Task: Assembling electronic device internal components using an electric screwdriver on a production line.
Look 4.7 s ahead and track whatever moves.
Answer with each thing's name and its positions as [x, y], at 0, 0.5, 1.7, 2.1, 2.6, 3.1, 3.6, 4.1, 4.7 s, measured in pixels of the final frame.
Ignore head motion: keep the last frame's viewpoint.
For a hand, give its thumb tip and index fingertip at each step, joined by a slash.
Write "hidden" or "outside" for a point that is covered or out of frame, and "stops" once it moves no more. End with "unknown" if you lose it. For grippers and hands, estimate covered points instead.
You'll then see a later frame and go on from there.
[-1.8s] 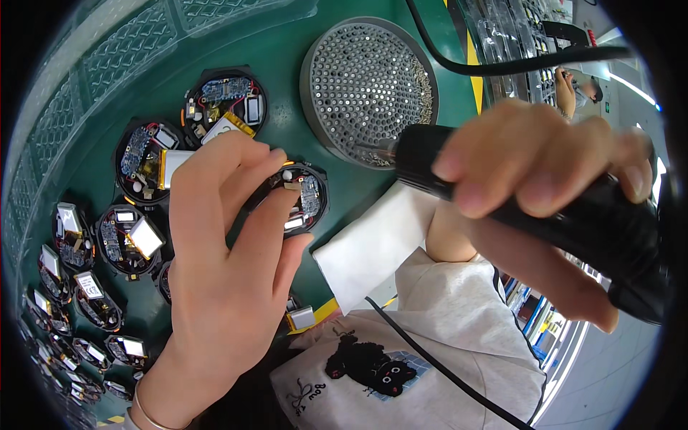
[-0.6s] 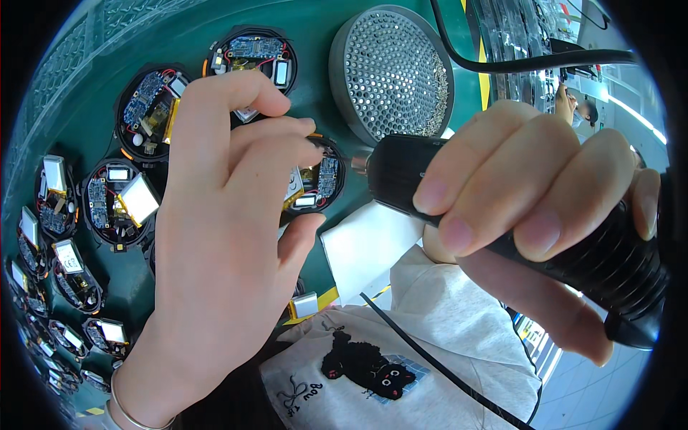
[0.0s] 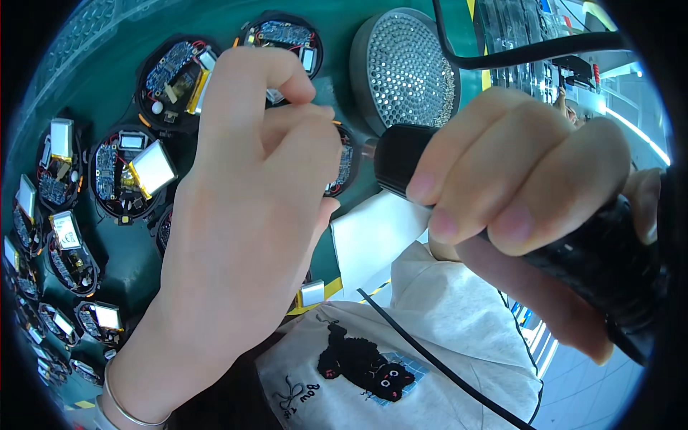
black electric screwdriver: [511, 204] [539, 190] [539, 188] [530, 185] [528, 207] [530, 199] [505, 223] [565, 193] [577, 174]
round black electronic device with battery: [328, 159] [323, 161] [322, 161] [324, 160] [327, 161] [335, 164] [310, 158] [311, 53] outside
round black electronic device with battery: [279, 52] [279, 52] [279, 52] [279, 52] [279, 52] [279, 52] [279, 52] [279, 52] [285, 81]
left hand: [315, 203]/[322, 170] [316, 203]/[322, 177] [313, 200]/[337, 144] [315, 198]/[343, 143] [329, 196]/[343, 180] [334, 205]/[373, 131] [326, 207]/[366, 125] [332, 189]/[406, 111] [277, 140]/[318, 62]

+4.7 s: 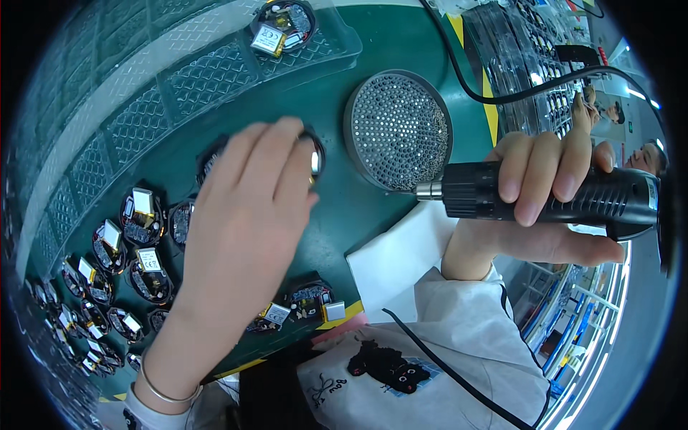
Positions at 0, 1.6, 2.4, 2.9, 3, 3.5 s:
black electric screwdriver: [534, 193] [449, 221] [471, 201] [472, 203] [466, 204] [465, 218]
round black electronic device with battery: [296, 159] [325, 204] [331, 203] [333, 202] stops
left hand: [296, 203]/[309, 151] [329, 244]/[328, 208] [333, 237]/[334, 211] [325, 212]/[335, 207] stops
right hand: [610, 288]/[609, 173] [516, 352]/[485, 246] [580, 276]/[537, 197] [581, 290]/[543, 192] [586, 295]/[551, 193] [556, 340]/[535, 238]

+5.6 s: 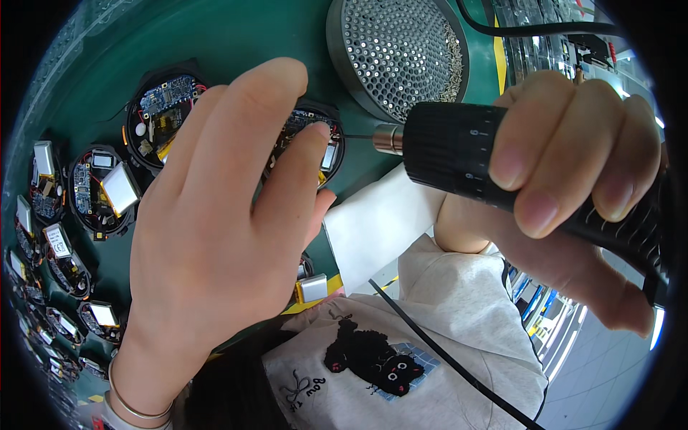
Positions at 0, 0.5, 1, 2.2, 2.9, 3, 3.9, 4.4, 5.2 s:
black electric screwdriver: [521, 169] [517, 169] [512, 172] [522, 163] [515, 179] [511, 210] [565, 178] [576, 147] [571, 161]
round black electronic device with battery: [303, 145] [307, 145] [304, 146] [300, 147] [306, 143] [320, 141] [307, 144] [309, 150] [312, 147]
left hand: [296, 193]/[313, 133] [296, 189]/[318, 138] [289, 187]/[308, 135] [298, 201]/[324, 146] [291, 195]/[318, 142] [303, 200]/[323, 141] [281, 195]/[308, 149] [294, 206]/[304, 158] [298, 201]/[309, 152]
right hand: [587, 350]/[607, 226] [598, 365]/[615, 232] [576, 347]/[592, 216] [596, 360]/[607, 230] [575, 399]/[589, 280] outside/[566, 338] unknown

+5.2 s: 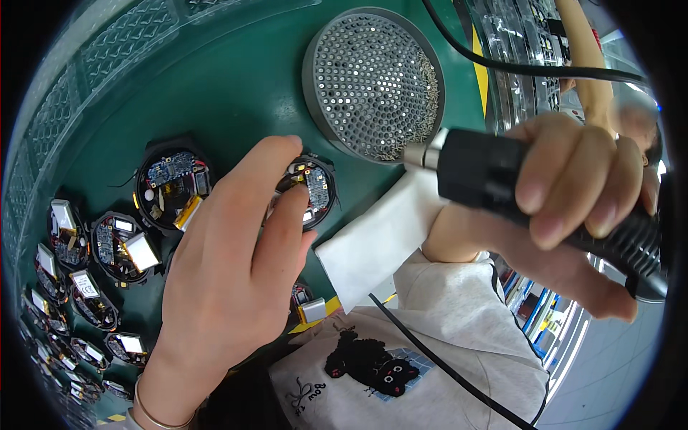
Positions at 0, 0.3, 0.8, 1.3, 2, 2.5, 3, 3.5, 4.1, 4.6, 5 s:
black electric screwdriver: [537, 193] [509, 238] [520, 249] [522, 240] [521, 247] [514, 243] [480, 255] [480, 250] [527, 143] [522, 191] [524, 195]
left hand: [293, 237]/[299, 199] [300, 243]/[302, 201] [319, 240]/[327, 211] [320, 258]/[312, 237] [316, 256]/[304, 244] [317, 252]/[303, 204] [304, 243]/[301, 202] [297, 237]/[305, 189] [276, 238]/[296, 185] [300, 227]/[300, 192] [292, 227]/[302, 214]
right hand: [611, 348]/[630, 219] [575, 394]/[629, 266] [607, 362]/[631, 251] [639, 314]/[638, 217] [634, 325]/[640, 215] [579, 406]/[632, 269] [535, 419]/[600, 304] [541, 427]/[639, 278] unknown

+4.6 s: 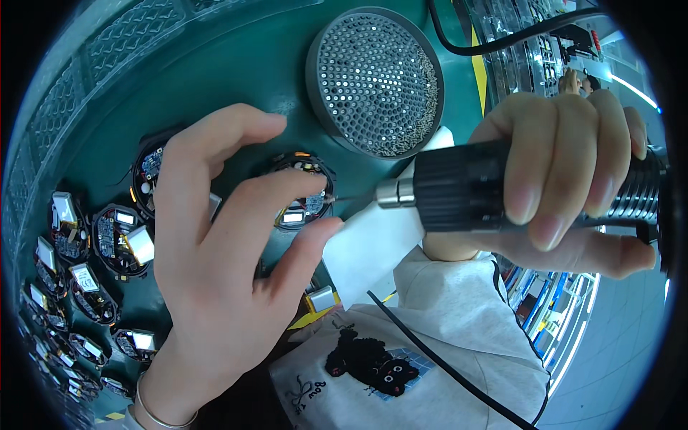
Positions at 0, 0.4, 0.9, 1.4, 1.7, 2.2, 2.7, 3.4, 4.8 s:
black electric screwdriver: [521, 186] [524, 190] [520, 196] [508, 217] [492, 232] [489, 216] [482, 216] [464, 269] [572, 152]
round black electronic device with battery: [298, 193] [299, 188] [299, 188] [299, 188] [299, 188] [298, 193] [301, 193] [302, 188] [120, 28]
round black electronic device with battery: [123, 240] [123, 240] [123, 240] [123, 240] [123, 240] [123, 240] [123, 240] [123, 240] [306, 183]
left hand: [300, 223]/[300, 186] [292, 222]/[302, 208] [289, 230]/[303, 217] [290, 237]/[305, 220] [291, 236]/[300, 209] [303, 234]/[298, 199] [303, 238]/[299, 204] [296, 238]/[299, 201] [308, 229]/[323, 175]
right hand: [653, 270]/[634, 156] [655, 239]/[626, 138] [652, 252]/[624, 169] [649, 299]/[641, 170] [608, 377]/[648, 223] [555, 408]/[637, 257] [565, 422]/[635, 275] unknown

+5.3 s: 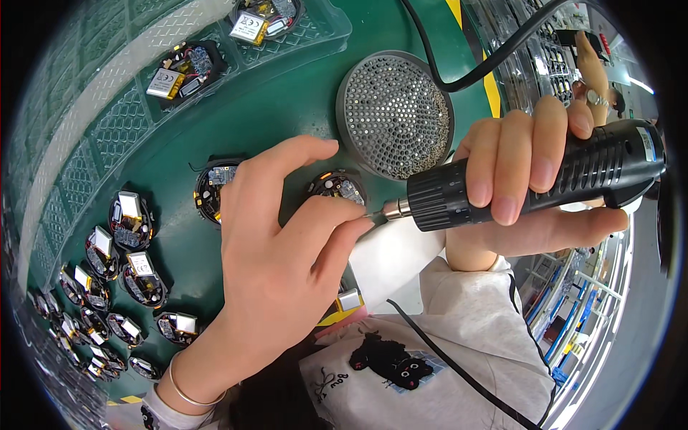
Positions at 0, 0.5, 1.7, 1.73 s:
left hand: [348, 223]/[346, 211] [338, 228]/[342, 217] [337, 239]/[334, 231] [337, 239]/[334, 231]
right hand: [621, 252]/[591, 119] [619, 232]/[585, 128] [619, 231]/[587, 139] [618, 235]/[587, 142]

